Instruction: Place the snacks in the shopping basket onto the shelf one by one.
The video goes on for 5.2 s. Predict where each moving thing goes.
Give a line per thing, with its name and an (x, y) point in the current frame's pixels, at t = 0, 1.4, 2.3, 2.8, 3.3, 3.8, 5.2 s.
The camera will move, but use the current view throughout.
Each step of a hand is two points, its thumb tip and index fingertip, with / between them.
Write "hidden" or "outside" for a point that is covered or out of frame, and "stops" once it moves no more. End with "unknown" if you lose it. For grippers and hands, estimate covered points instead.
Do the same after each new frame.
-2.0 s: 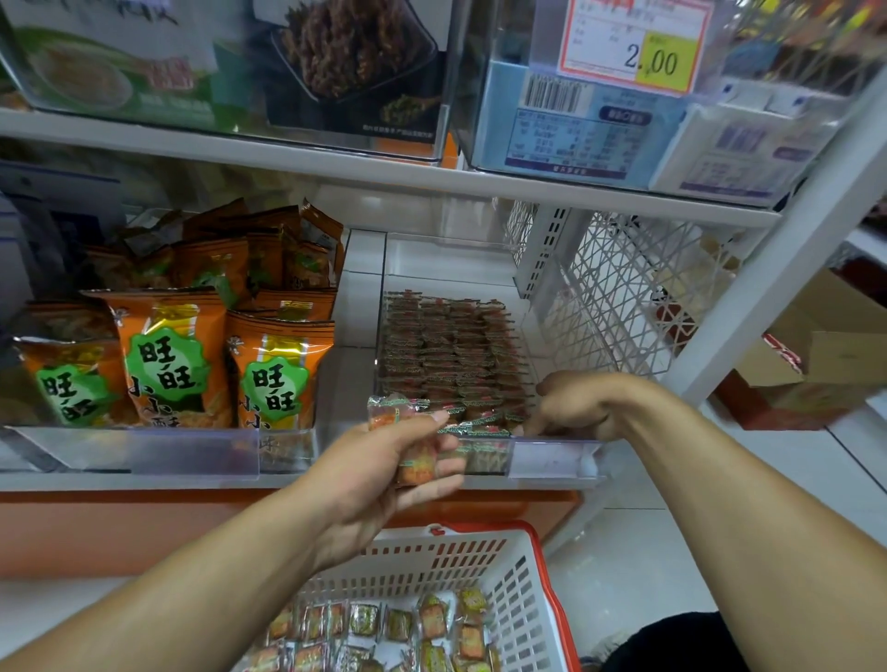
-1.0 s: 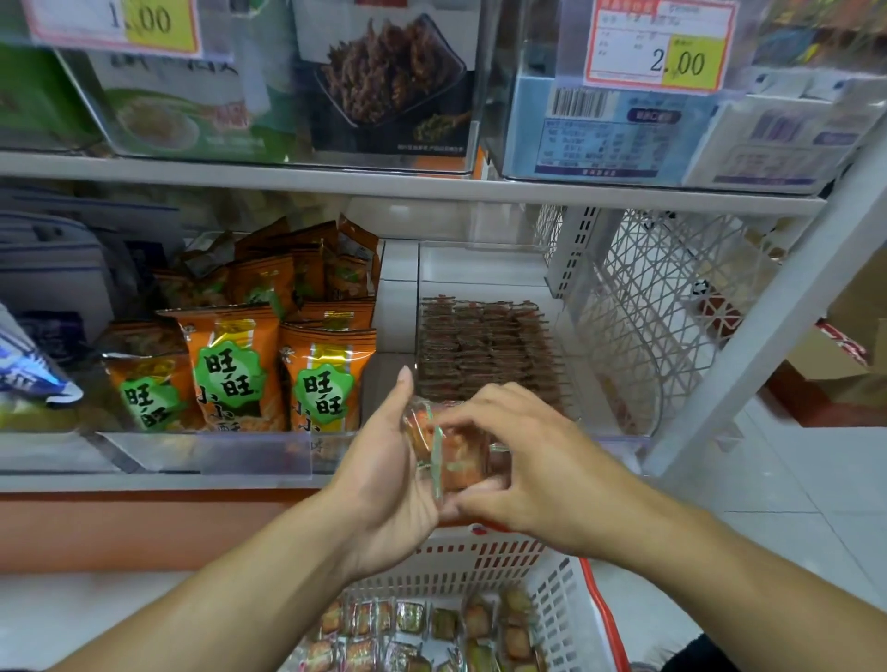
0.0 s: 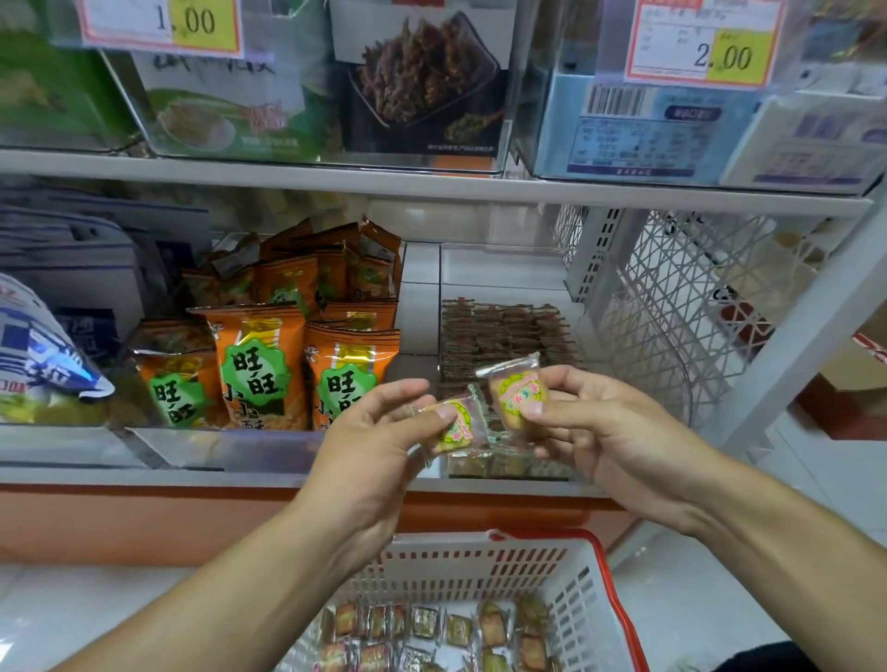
small wrapped cracker packet: (452, 424) (573, 367) hidden hidden hidden hidden hidden
small wrapped cracker packet: (518, 396) (585, 357) hidden hidden hidden hidden hidden
left hand: (451, 418)/(432, 385) (534, 414)/(525, 375) (551, 497)/(550, 399) (539, 489)/(533, 388) outside/(448, 583) outside outside
right hand: (524, 414)/(508, 390) (565, 381)/(564, 346) (579, 316)/(573, 308) (579, 312)/(573, 315) (503, 640)/(482, 639) outside outside

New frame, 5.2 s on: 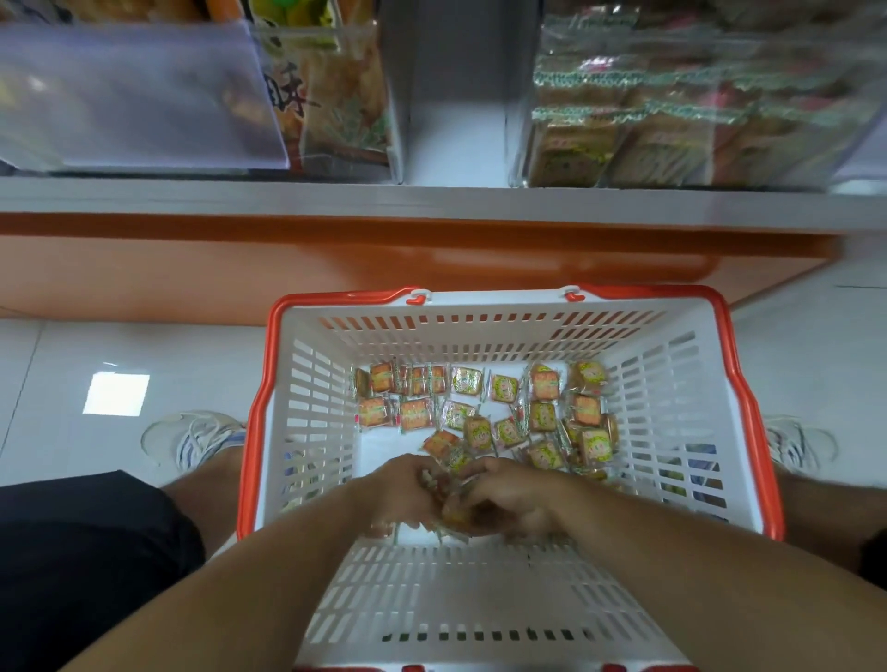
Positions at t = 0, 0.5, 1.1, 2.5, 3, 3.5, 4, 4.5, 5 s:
bunch of small wrapped cracker packets: (468, 507) (550, 394) hidden hidden hidden hidden hidden hidden hidden
bunch of small wrapped cracker packets: (438, 488) (435, 414) hidden hidden hidden hidden hidden hidden hidden
left hand: (434, 518)/(442, 495) (474, 411)/(536, 398) unknown
right hand: (455, 511)/(451, 478) (509, 424)/(481, 291) unknown

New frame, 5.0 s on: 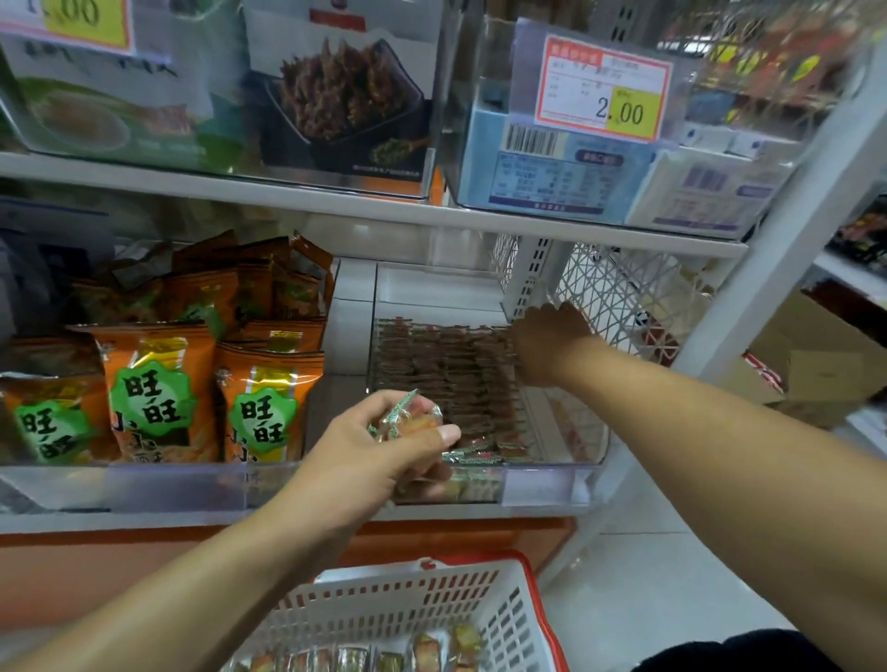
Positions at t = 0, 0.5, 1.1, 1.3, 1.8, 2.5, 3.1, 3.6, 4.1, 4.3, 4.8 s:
bunch of small wrapped cracker packets: (410, 430) (409, 430) (379, 483) (356, 483) (392, 499) (404, 448) (408, 450) (404, 437) (386, 483) (374, 536) (406, 504)
left hand: (461, 431)/(444, 412) (462, 425)/(450, 417) (386, 435)/(435, 455) (362, 414)/(415, 462) (396, 440)/(425, 468) (390, 444)/(397, 417) (382, 431)/(401, 420) (368, 443)/(375, 406) (316, 378)/(395, 413) (353, 395)/(423, 435) (350, 402)/(427, 454)
right hand: (526, 356)/(529, 335) (512, 358)/(509, 329) (400, 502)/(392, 420) (435, 454)/(447, 411) (402, 522)/(401, 463) (418, 460)/(429, 412) (430, 442)/(407, 425) (434, 449)/(413, 428) (418, 517)/(399, 451) (386, 576)/(369, 510) (403, 553)/(393, 453)

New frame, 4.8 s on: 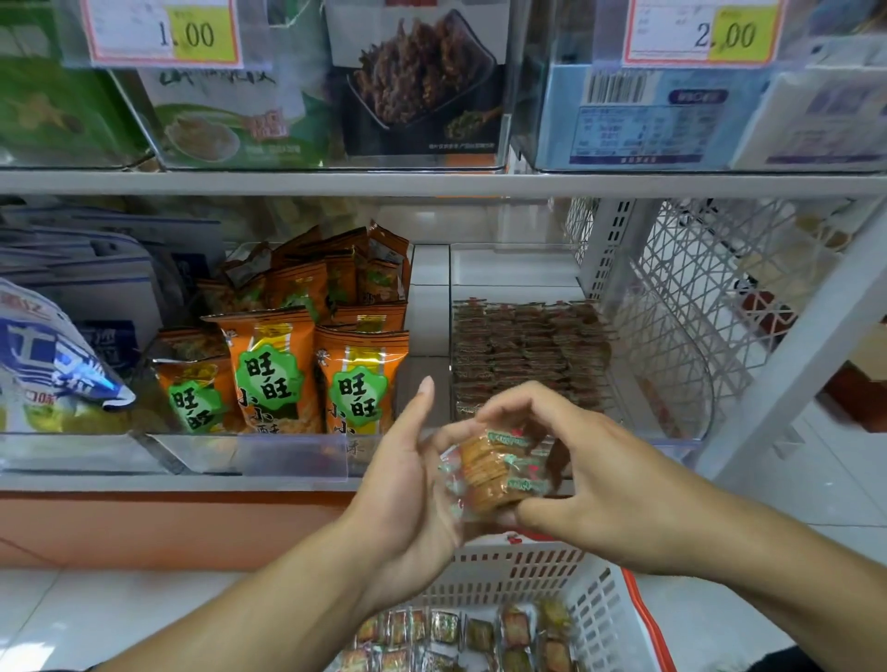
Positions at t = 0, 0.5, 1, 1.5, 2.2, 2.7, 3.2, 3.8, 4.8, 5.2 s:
bunch of small wrapped cracker packets: (496, 471) (563, 387) hidden hidden hidden hidden hidden hidden hidden hidden
bunch of small wrapped cracker packets: hidden hidden hidden hidden hidden hidden hidden (492, 647) (517, 477) (518, 448)
pair of small wrapped cracker packets: hidden hidden hidden hidden hidden hidden hidden outside (469, 517) (451, 487)
left hand: (436, 375)/(511, 427) (480, 372)/(536, 414) (562, 506)/(552, 391) (557, 504)/(553, 399) outside outside/(420, 655) outside/(431, 669) outside/(417, 661) (495, 442)/(537, 463) (471, 426)/(504, 438)
right hand: (495, 517)/(480, 423) (555, 429)/(549, 349) (608, 359)/(598, 338) (602, 358)/(600, 346) outside outside/(484, 632) outside/(480, 657) (493, 664)/(497, 666) (479, 482)/(472, 410) (503, 435)/(516, 420)

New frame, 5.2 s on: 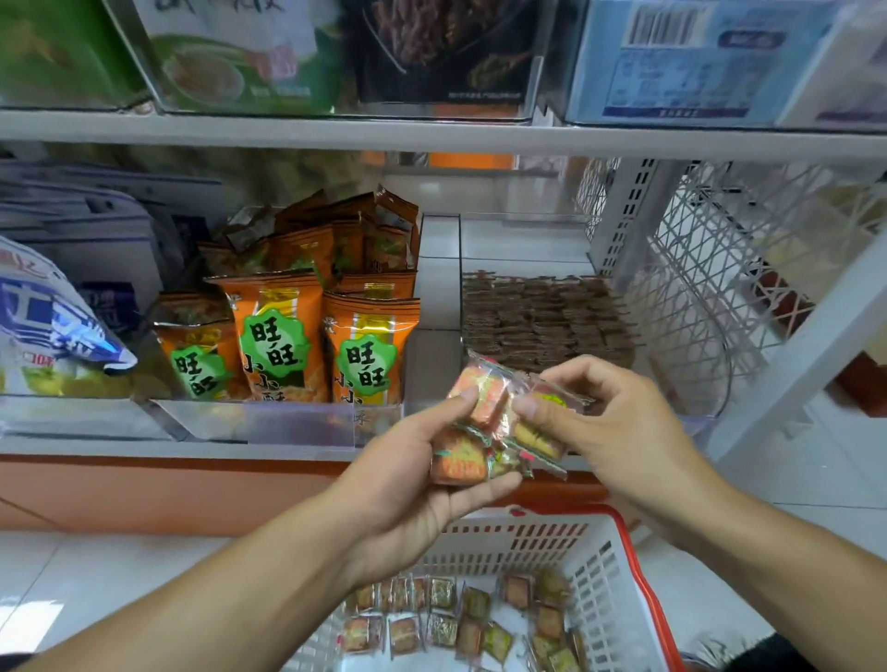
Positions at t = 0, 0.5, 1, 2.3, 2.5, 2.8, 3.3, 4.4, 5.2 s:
bunch of small wrapped cracker packets: (534, 420) (528, 434) (545, 394) (525, 414) (528, 423) (517, 434) (514, 409) hidden hidden
pair of small wrapped cracker packets: (463, 457) (456, 448) (485, 461) (451, 459) (447, 453) (442, 453) (454, 455) (522, 417) (516, 416)
left hand: (484, 396)/(517, 410) (502, 431)/(496, 418) (494, 408)/(514, 426) (486, 409)/(495, 419) (502, 420)/(502, 422) (515, 432)/(511, 430) (457, 385)/(501, 390) (542, 394)/(548, 387) (510, 380)/(532, 378)
right hand: (520, 405)/(530, 391) (501, 429)/(480, 408) (525, 418)/(524, 366) (550, 431)/(543, 382) (544, 420)/(525, 380) (528, 431)/(511, 401) (543, 442)/(509, 398) (620, 363)/(624, 350) (630, 354)/(612, 335)

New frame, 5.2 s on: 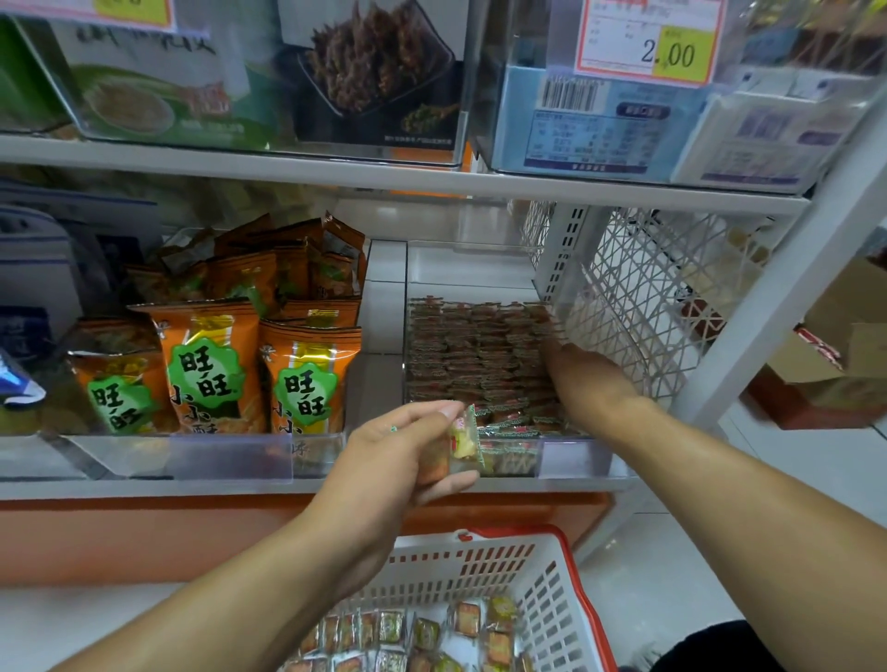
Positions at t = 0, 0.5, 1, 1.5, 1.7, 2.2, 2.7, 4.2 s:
pair of small wrapped cracker packets: (455, 443) (450, 437) (462, 430) (461, 467) (465, 469) (592, 366) hidden hidden
left hand: (449, 407)/(470, 405) (439, 391)/(457, 390) (449, 474)/(443, 411) (411, 389)/(460, 419) (490, 523)/(493, 452) (493, 484)/(507, 418) (508, 527)/(506, 414) outside
right hand: (566, 378)/(550, 360) (461, 433)/(465, 410) (494, 433)/(486, 381) (482, 484)/(461, 422) (470, 500)/(441, 426) (590, 387)/(561, 348) (587, 381)/(567, 353) outside

